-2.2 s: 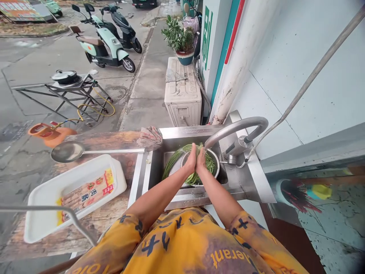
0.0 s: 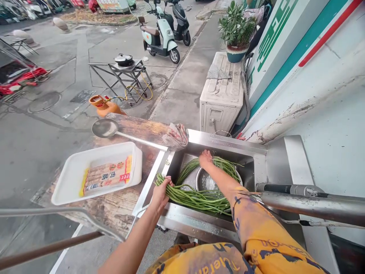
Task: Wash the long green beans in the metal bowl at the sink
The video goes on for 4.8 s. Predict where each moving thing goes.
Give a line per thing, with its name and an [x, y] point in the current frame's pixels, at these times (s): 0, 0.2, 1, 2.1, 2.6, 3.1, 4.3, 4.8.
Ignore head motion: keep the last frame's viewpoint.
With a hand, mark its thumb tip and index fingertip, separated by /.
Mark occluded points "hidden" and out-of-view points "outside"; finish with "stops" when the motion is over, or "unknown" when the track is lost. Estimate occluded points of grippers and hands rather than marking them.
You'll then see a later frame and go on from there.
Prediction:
bunch of long green beans: [202, 198] [207, 200] [218, 184] [210, 194] [206, 188] [194, 180] [211, 187] [212, 173]
left hand: [173, 178]/[170, 177] [178, 173]/[177, 172] [198, 161]/[192, 158] [222, 181]/[213, 171] [211, 187]/[208, 179] [177, 151]/[175, 151] [204, 157]/[203, 160] [202, 148]/[202, 149]
right hand: [196, 158]/[198, 155] [208, 165]/[210, 159] [232, 169]/[236, 164] [216, 174]/[212, 176] [227, 141]/[227, 143] [221, 178]/[222, 172] [227, 167]/[223, 171] [209, 181]/[206, 183]

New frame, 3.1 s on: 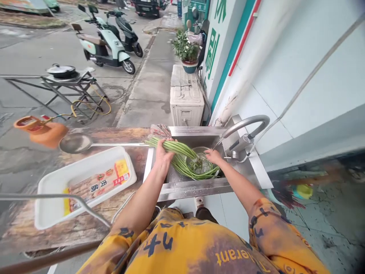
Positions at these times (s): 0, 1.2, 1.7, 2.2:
bunch of long green beans: [185, 158] [198, 159] [196, 151] [203, 153]
left hand: [166, 140]/[165, 141] [188, 141]/[187, 142] [185, 134]/[185, 135] [188, 133]/[190, 135]
right hand: [203, 155]/[203, 152] [205, 143]/[203, 147] [196, 154]/[194, 158] unknown

